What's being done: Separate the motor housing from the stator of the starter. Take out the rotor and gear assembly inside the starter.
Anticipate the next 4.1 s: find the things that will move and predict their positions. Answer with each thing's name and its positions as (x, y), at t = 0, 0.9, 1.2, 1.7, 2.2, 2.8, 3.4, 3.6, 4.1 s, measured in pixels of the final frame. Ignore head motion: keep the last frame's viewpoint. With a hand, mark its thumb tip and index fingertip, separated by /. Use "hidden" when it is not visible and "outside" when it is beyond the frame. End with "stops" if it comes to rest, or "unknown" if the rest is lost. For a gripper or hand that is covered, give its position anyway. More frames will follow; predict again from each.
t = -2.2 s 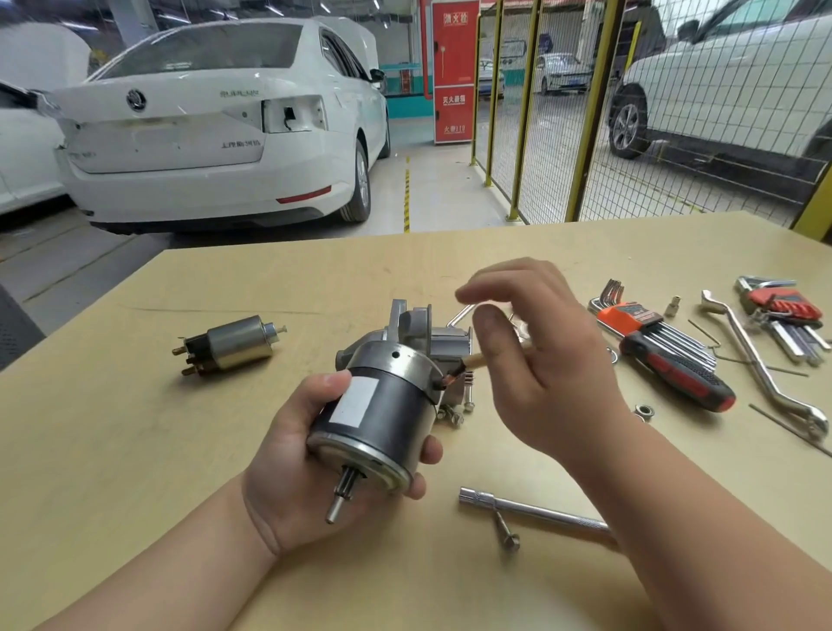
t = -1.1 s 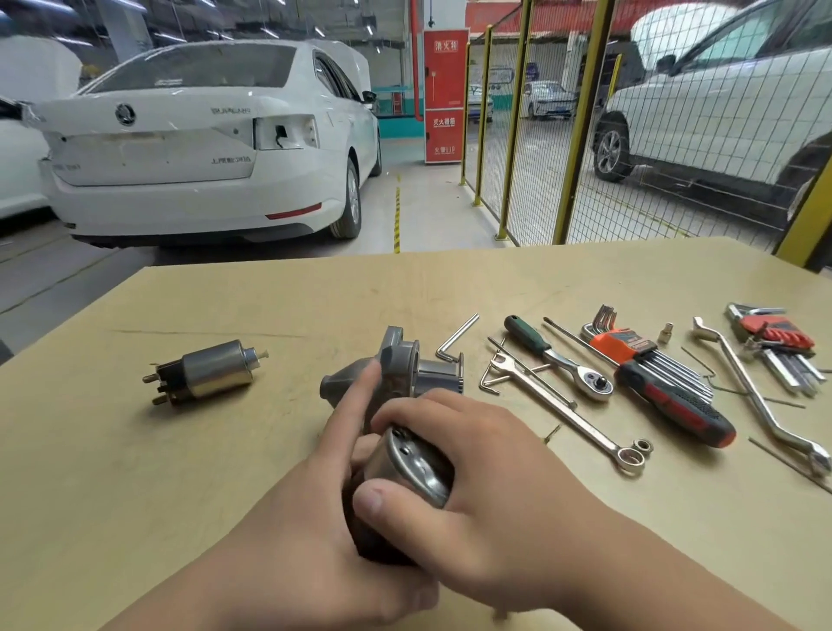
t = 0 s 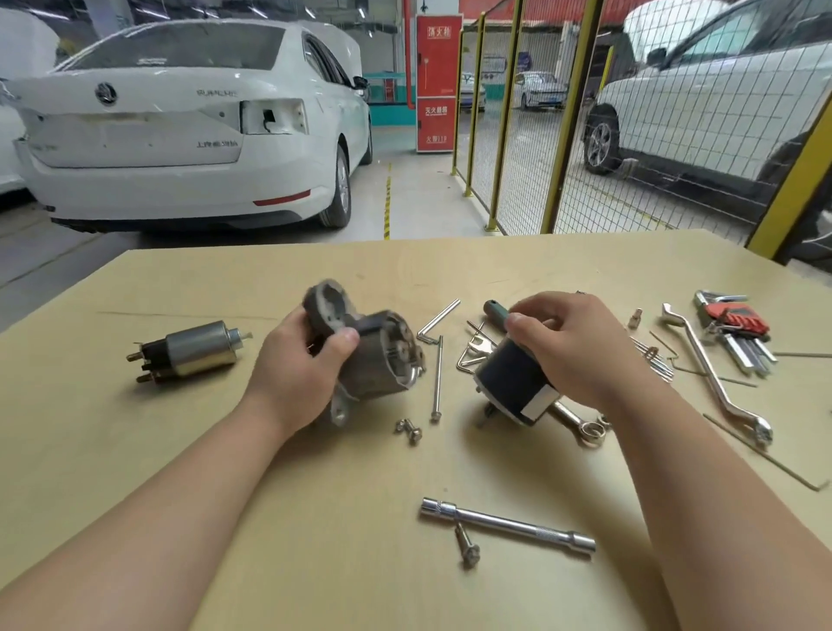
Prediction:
black cylindrical starter motor body with yellow cable: (523, 377) (469, 382) (514, 336) (514, 336) (514, 336) (514, 336) (483, 380) (490, 375) (467, 352)
cast aluminium starter drive housing: (364, 351) (344, 362) (337, 358) (336, 334) (316, 352) (301, 365) stops
pinion and clutch shaft assembly: (403, 351) (381, 370) (362, 385) (354, 376) (347, 367) (335, 389) stops
left hand: (351, 332)/(352, 330) (330, 326)/(329, 339) (334, 327)/(321, 313) (355, 364)/(356, 342) (309, 325)/(303, 310) (300, 357)/(292, 304) (495, 410)/(474, 326) (505, 411)/(474, 327) (514, 384)/(459, 306)
right hand: (510, 313)/(502, 319) (462, 315)/(454, 306) (404, 352)/(383, 363) (439, 348)/(418, 354) (436, 349)/(414, 354) (527, 281)/(508, 272) (472, 331)/(477, 326) (502, 308)/(496, 336) (476, 309)/(452, 300)

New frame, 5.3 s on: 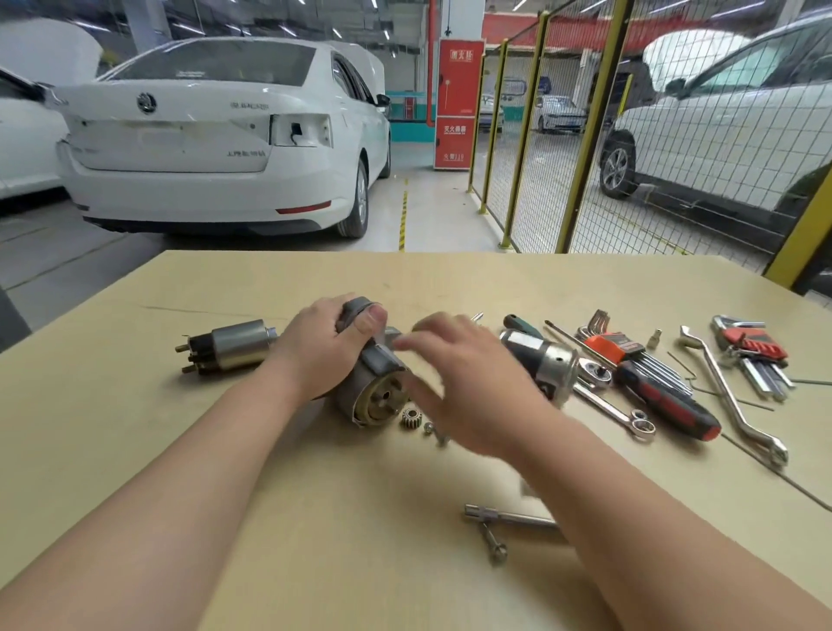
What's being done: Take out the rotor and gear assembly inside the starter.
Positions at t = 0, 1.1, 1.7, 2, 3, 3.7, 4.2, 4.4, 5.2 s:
cast aluminium starter drive housing: (364, 371) (369, 364) (360, 362) (356, 362) (369, 369) (366, 372) (369, 371) (370, 372) (406, 334)
pinion and clutch shaft assembly: (381, 398) (383, 386) (372, 385) (368, 387) (379, 393) (377, 396) (379, 394) (379, 394) (428, 360)
black rubber seal block: (378, 356) (379, 339) (427, 347) (380, 343) hidden hidden (436, 365) (438, 372) (438, 372)
left hand: (382, 304)/(373, 331) (396, 293)/(383, 318) (370, 281)/(351, 331) (354, 290)/(338, 330) (376, 295)/(357, 335) (374, 296)/(351, 336) (369, 298)/(339, 338) (359, 295)/(334, 340) (312, 256)/(394, 280)
right hand: (404, 372)/(391, 336) (391, 350)/(389, 349) (413, 338)/(406, 316) (378, 351)/(365, 326) (374, 343)/(380, 352) (375, 362)/(361, 334) (405, 351)/(399, 353) (436, 327)/(423, 334) (439, 288)/(388, 322)

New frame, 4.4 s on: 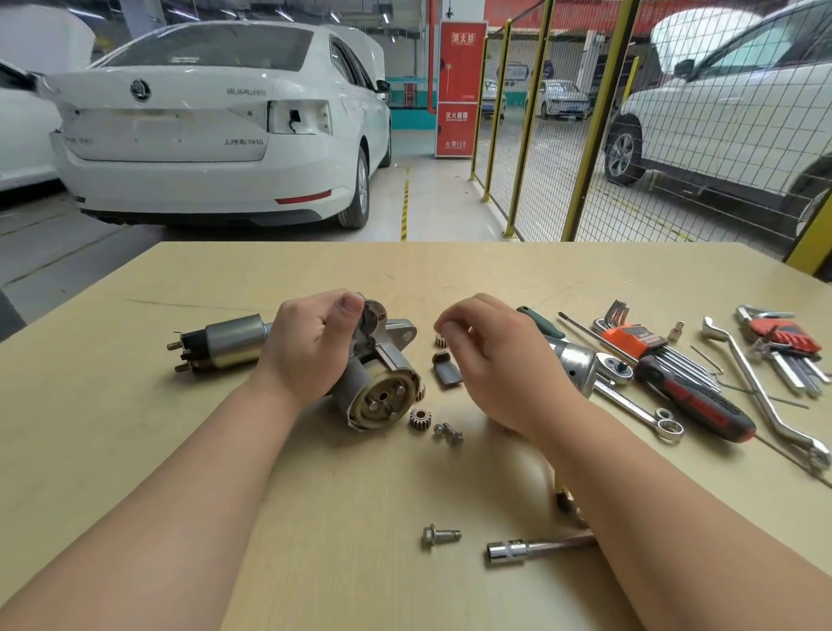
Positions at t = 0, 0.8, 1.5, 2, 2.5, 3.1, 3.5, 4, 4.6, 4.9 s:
cast aluminium starter drive housing: (374, 372) (414, 330) (467, 279) (463, 290) (529, 257) (504, 246) (511, 238) (358, 332) (336, 298) (315, 305)
starter solenoid: (222, 343) (222, 343) (222, 343) (222, 343) (222, 343) (222, 343) (222, 343) (222, 343) (240, 361) (243, 340)
pinion and clutch shaft assembly: (385, 398) (440, 360) (499, 392) (488, 395) stops
small flat metal disc: hidden hidden hidden hidden hidden hidden (421, 356) (390, 366) (355, 376) (355, 376)
white plastic fork lever: hidden hidden (449, 391) (398, 417) stops
left hand: (361, 288)/(334, 337) (308, 245)/(399, 271) (439, 289)/(427, 291) (444, 305)/(419, 296) (466, 415)/(453, 381) (460, 405)/(443, 402) (427, 365)/(414, 371) (316, 334)/(307, 331) (285, 365)/(258, 339) (265, 306)/(230, 302)
right hand: (445, 322)/(431, 330) (448, 279)/(393, 317) (445, 302)/(501, 214) (441, 317)/(498, 241) (561, 242)/(501, 252) (529, 233)/(498, 227) (517, 245)/(529, 223) (341, 352)/(389, 271) (315, 299)/(364, 281) (304, 333)/(344, 288)

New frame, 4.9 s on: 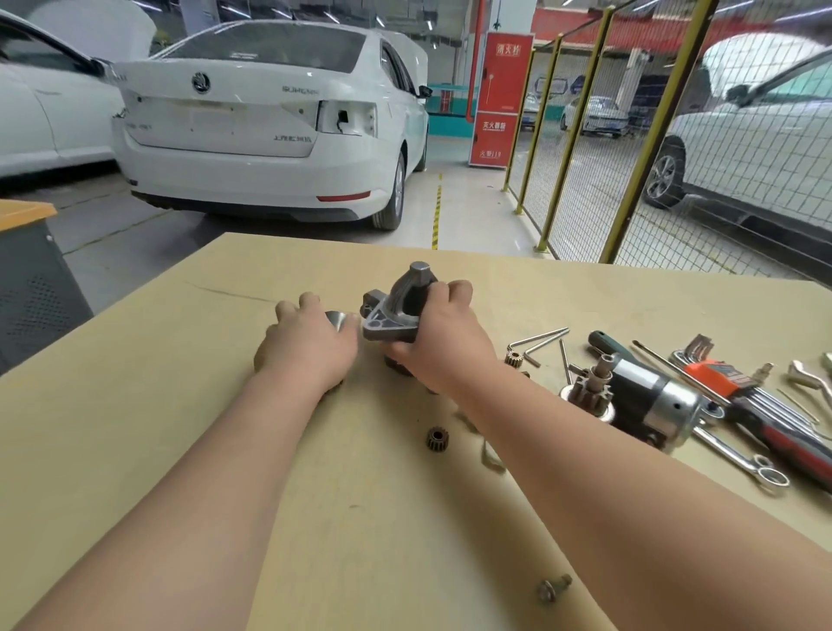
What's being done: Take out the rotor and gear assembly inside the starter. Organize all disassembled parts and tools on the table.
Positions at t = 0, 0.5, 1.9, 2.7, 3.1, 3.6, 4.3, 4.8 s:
black cylindrical starter motor body with yellow cable: (650, 403) (650, 403) (619, 392) (336, 412) (341, 385) stops
starter solenoid: (331, 341) (356, 357) (336, 320) stops
pinion and clutch shaft assembly: (591, 393) (591, 393) (286, 377) (265, 377) stops
small planet gear: (514, 359) (514, 359) (514, 359) (514, 359) (514, 359) (514, 359) (478, 347) (439, 375)
small planet gear: (437, 438) (437, 438) (437, 438) (437, 438) (437, 438) (437, 438) (428, 435) (407, 444)
left hand: (350, 309)/(312, 301) (358, 288)/(348, 309) (303, 380)/(297, 350) (287, 351)/(278, 348) (319, 365)/(232, 289) (445, 429)/(423, 418) (437, 429)/(418, 416) (423, 438)/(401, 410)
right hand: (386, 339)/(426, 297) (540, 329)/(539, 300) (583, 402)/(613, 359) (318, 365)/(377, 325) (506, 387)/(487, 377) (531, 340)/(523, 328) (478, 352)/(479, 344) (431, 382)/(427, 368)

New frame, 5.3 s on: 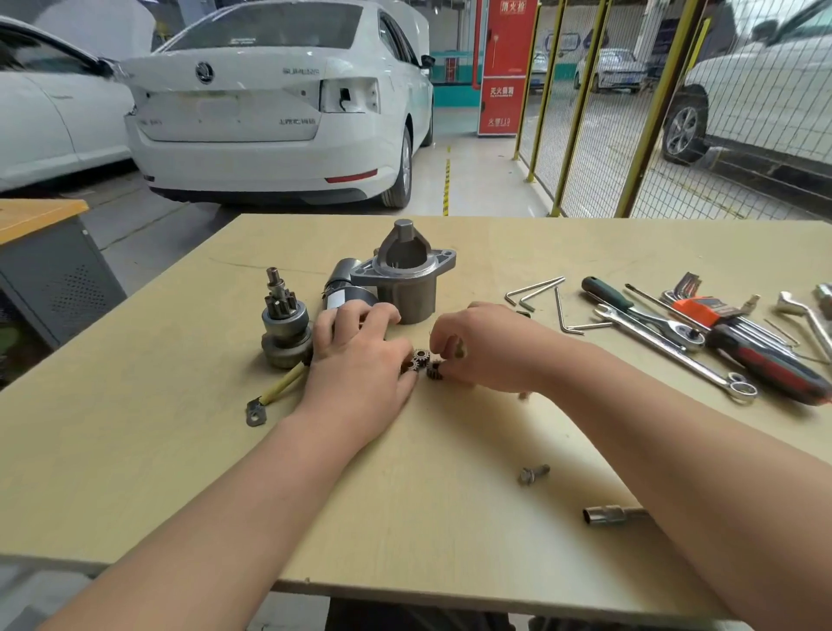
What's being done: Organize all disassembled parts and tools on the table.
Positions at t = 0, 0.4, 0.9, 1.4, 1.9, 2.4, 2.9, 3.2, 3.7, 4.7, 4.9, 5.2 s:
chrome tubular socket wrench: (614, 515) (614, 515) (654, 427) (728, 394) (728, 394) (728, 394) (728, 394) (728, 394) (704, 416) (670, 446) (646, 406) (629, 385)
short flange bolt: (533, 475) (533, 475) (477, 403) (470, 400) (476, 401) (469, 402) (461, 405) (456, 398) stops
small screw: (523, 350) (523, 350) (523, 350) (518, 354) (514, 357) (501, 371) (487, 387) (479, 397) stops
small screw: (495, 369) (495, 369) (495, 369) (495, 369) (495, 369) (487, 385) (477, 403) hidden hidden (471, 393) stops
long thin through bolt: (591, 368) (591, 368) (591, 368) (591, 368) (591, 368) (591, 368) (591, 368) (576, 346) (560, 322) (612, 394) (596, 381) (599, 376)
long silver hex key: (593, 325) (593, 325) (593, 325) (593, 325) (593, 325) (593, 325) (593, 325) (593, 325) (593, 325) (593, 325) (601, 321) (614, 315)
left hand: (417, 369)/(401, 364) (547, 472)/(522, 438) (505, 395)/(474, 394) (504, 396)/(465, 397) (483, 405)/(476, 388) (484, 407)/(478, 392) (484, 405)/(478, 396) (474, 396)/(469, 389) (482, 384)/(483, 363) (609, 406)/(591, 399) (584, 385)/(564, 381) (579, 378)/(557, 377)
right hand: (435, 357)/(427, 348) (502, 336)/(495, 345) (599, 403)/(610, 404) (509, 379)/(512, 372) (509, 357)/(510, 338) (480, 363)/(473, 352) (478, 394)/(466, 377) (537, 323)/(532, 328) (585, 322)/(571, 327) (616, 313)/(589, 299) (595, 317)/(575, 317) (587, 324)/(568, 327)

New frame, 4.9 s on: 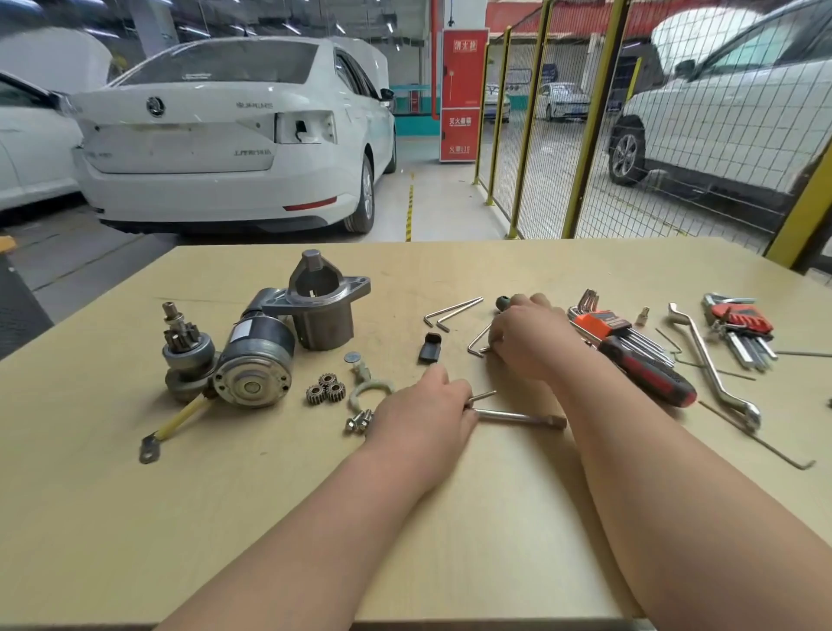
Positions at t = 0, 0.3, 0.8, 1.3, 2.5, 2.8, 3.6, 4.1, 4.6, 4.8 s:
chrome tubular socket wrench: (516, 418) (505, 399) (496, 386) (512, 375) (524, 331) (535, 339) (530, 341) (532, 350) stops
long thin through bolt: (478, 397) (488, 393) (496, 393) (521, 393) (546, 367) (550, 362) (551, 361) (546, 358) (509, 307) (510, 343)
long silver hex key: (501, 339) (511, 333) (530, 321) (554, 308) hidden hidden (564, 325) stops
left hand: (478, 400)/(465, 398) (475, 394)/(459, 394) (482, 393)/(463, 397) (511, 394)/(487, 390) (540, 366)/(538, 361) (552, 364)/(546, 362) (545, 367)/(541, 356) (540, 361)/(538, 356) (500, 318)/(509, 319) (505, 315)/(513, 317)
right hand: (502, 334)/(487, 335) (494, 341)/(480, 345) (469, 321)/(465, 318) (559, 269)/(546, 260) (579, 352)/(572, 343) (578, 344)/(584, 345) (586, 322)/(596, 336) (590, 341)/(590, 353) (576, 345)/(576, 353) (591, 342)/(581, 343)

